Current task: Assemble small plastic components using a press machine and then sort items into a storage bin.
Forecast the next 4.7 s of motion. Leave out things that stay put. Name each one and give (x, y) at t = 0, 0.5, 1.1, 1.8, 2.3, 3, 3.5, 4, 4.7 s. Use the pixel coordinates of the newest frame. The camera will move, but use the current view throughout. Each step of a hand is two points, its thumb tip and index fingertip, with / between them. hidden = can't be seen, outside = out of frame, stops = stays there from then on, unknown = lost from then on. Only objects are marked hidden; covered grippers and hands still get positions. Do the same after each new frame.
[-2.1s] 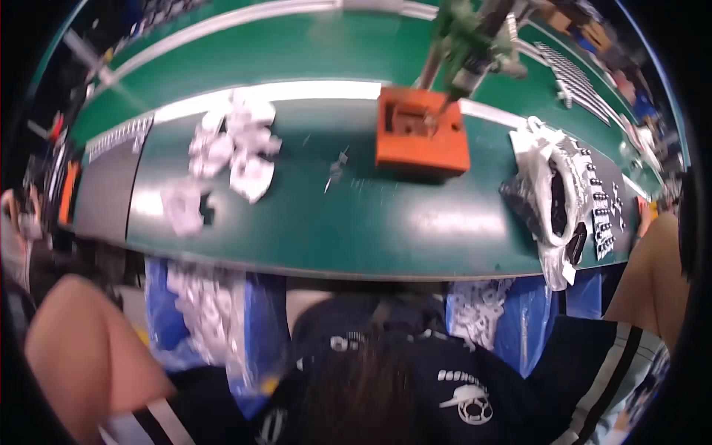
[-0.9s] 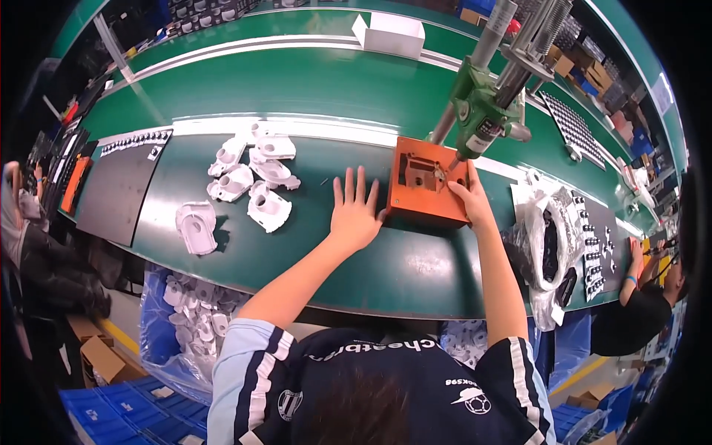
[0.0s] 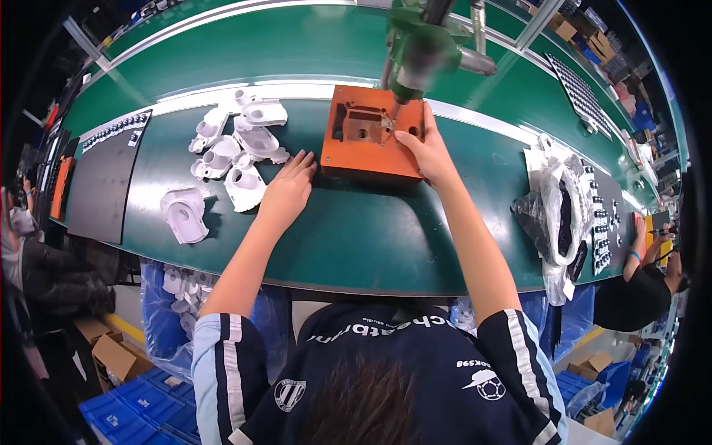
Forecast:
green hand press with orange fixture: (382, 120) (368, 117) (356, 116) (362, 114) stops
blue storage bin with plastic liner: (501, 323) (501, 323) (501, 323) (501, 323) (501, 323) (474, 336) (465, 335) (466, 334) (478, 337)
left hand: (307, 178)/(312, 165) (314, 193)/(316, 182) (291, 177)/(288, 173) (318, 147)/(307, 127) (289, 153)/(290, 128) (440, 313)/(444, 308) (425, 328)/(426, 322) (439, 321)/(439, 314) (441, 283)/(452, 269)
right hand: (398, 131)/(419, 102) (378, 125)/(402, 98) (371, 123)/(390, 93) (381, 128)/(398, 102) (496, 315)/(484, 317) (478, 397)/(485, 407) (473, 403)/(472, 408) (482, 406)/(481, 411) (493, 312)/(498, 314)

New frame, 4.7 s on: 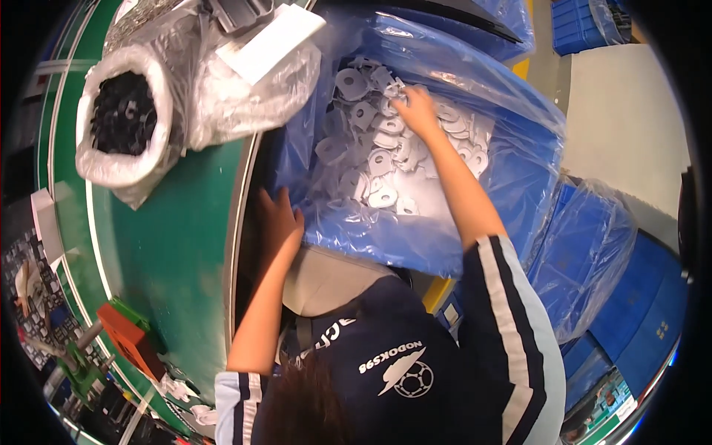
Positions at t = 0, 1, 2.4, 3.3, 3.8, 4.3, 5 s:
bunch of white plastic housings: (395, 172) (395, 172) (400, 179) (403, 187) (399, 188) (398, 192) (400, 194)
left hand: (296, 208)/(283, 186) (345, 154)/(328, 135) (353, 182)/(354, 184) (348, 183)/(338, 182) (363, 178)/(346, 174) (350, 194)/(332, 175) (377, 177)/(357, 175)
right hand: (395, 101)/(405, 88) (467, 143)/(488, 140) (407, 124)/(425, 113) (435, 148)/(446, 142) (429, 153)/(427, 156) (418, 157)/(419, 172) (405, 159)/(401, 168)

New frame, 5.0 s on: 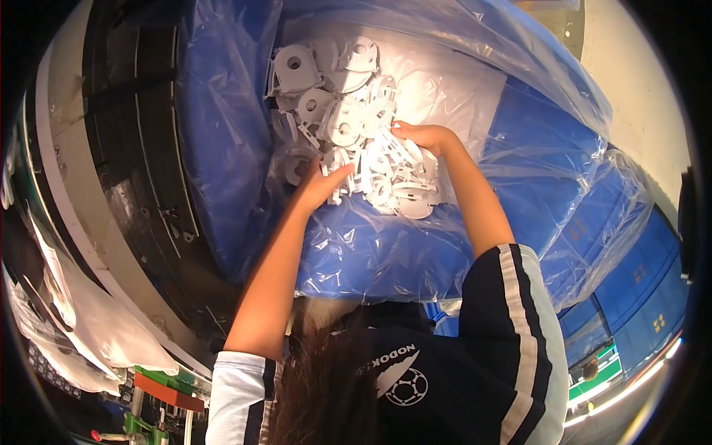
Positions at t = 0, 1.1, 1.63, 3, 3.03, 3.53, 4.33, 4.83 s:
bunch of white plastic housings: (384, 172) (363, 177) (354, 186) (482, 440) outside (129, 375) (153, 384) (153, 384)
left hand: (351, 167)/(329, 154) (332, 165)/(307, 162) (335, 176)/(312, 159) unknown
right hand: (385, 128)/(382, 131) (358, 148)/(347, 152) (360, 153)/(344, 155) unknown

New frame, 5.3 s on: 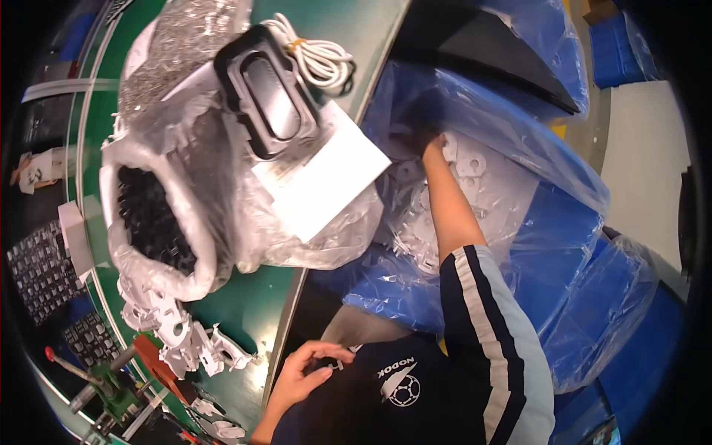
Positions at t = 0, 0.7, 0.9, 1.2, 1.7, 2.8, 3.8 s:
bunch of white plastic housings: (417, 228) (431, 237) (432, 239) (438, 239) (440, 239) (426, 229) (493, 214)
left hand: (332, 370)/(338, 345) (416, 219)/(402, 202) (418, 244)/(400, 224) (431, 239)/(409, 211) (427, 251)/(400, 220) (423, 220)/(405, 217) (485, 229)/(466, 191)
right hand: (399, 136)/(415, 120) (437, 256)/(445, 233) (449, 248)/(464, 224) (486, 231)/(490, 238) (475, 231)/(476, 239) (443, 229)/(443, 223) (518, 217)/(519, 198)

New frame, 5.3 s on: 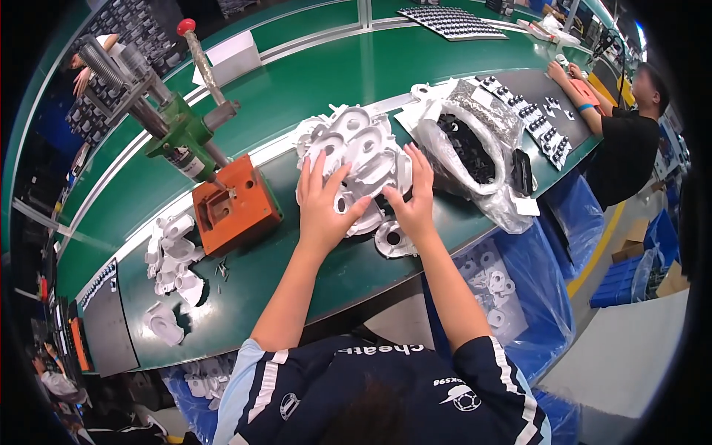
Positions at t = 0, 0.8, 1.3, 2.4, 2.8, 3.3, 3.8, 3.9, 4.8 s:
bunch of white plastic housings: (492, 284) (492, 284) (492, 284) (470, 293) (459, 302) (460, 311) (458, 308) (458, 308) (454, 304)
left hand: (362, 199)/(342, 162) (309, 112)/(301, 116) (272, 123)/(273, 118) (418, 284)/(422, 281) (414, 292)/(414, 289) (424, 303)/(420, 297) (441, 298)/(436, 299) (444, 294)/(437, 295) (456, 289)/(452, 291)
right hand: (387, 187)/(412, 147) (400, 263)/(423, 207) (417, 259)/(438, 222) (447, 283)/(454, 263) (480, 288)/(477, 286) (497, 303)/(516, 307) (477, 312)/(491, 309) (475, 310)/(487, 308) (452, 304)/(461, 301)

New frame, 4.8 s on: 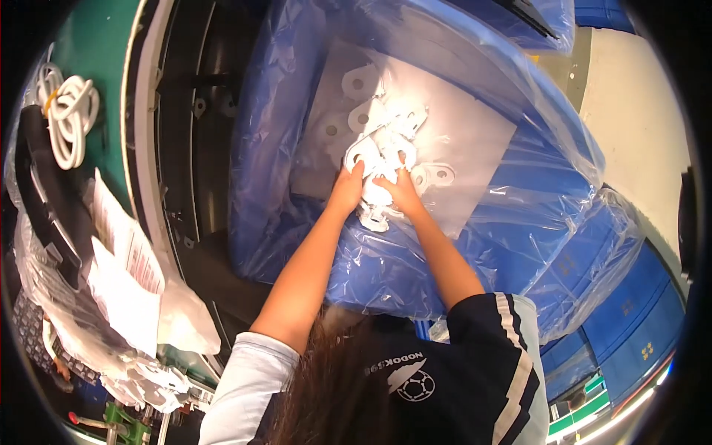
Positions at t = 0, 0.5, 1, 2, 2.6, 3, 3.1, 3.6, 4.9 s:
bunch of white plastic housings: (378, 169) (362, 175) (542, 225) (112, 377) (103, 375) (103, 375) (103, 375) (103, 375) hidden
small bunch of white plastic housings: (384, 109) (384, 109) (384, 109) (384, 109) (384, 109) (384, 109) (384, 109) (376, 143) (384, 154)
left hand: (360, 158)/(362, 153) (346, 156)/(350, 156) (511, 297)/(496, 221) (157, 388)/(113, 398) (188, 424)/(156, 441) (331, 318)/(338, 309) (337, 241)/(337, 221) (357, 151)/(343, 126) (348, 162)/(343, 151)
right hand: (372, 178)/(387, 151) (370, 172)/(375, 159) (540, 250)/(548, 190) (120, 380)/(90, 366) (152, 390)/(104, 391) (432, 115)/(447, 97) (403, 115)/(407, 95) (370, 93)/(371, 81) (401, 138)/(411, 123)

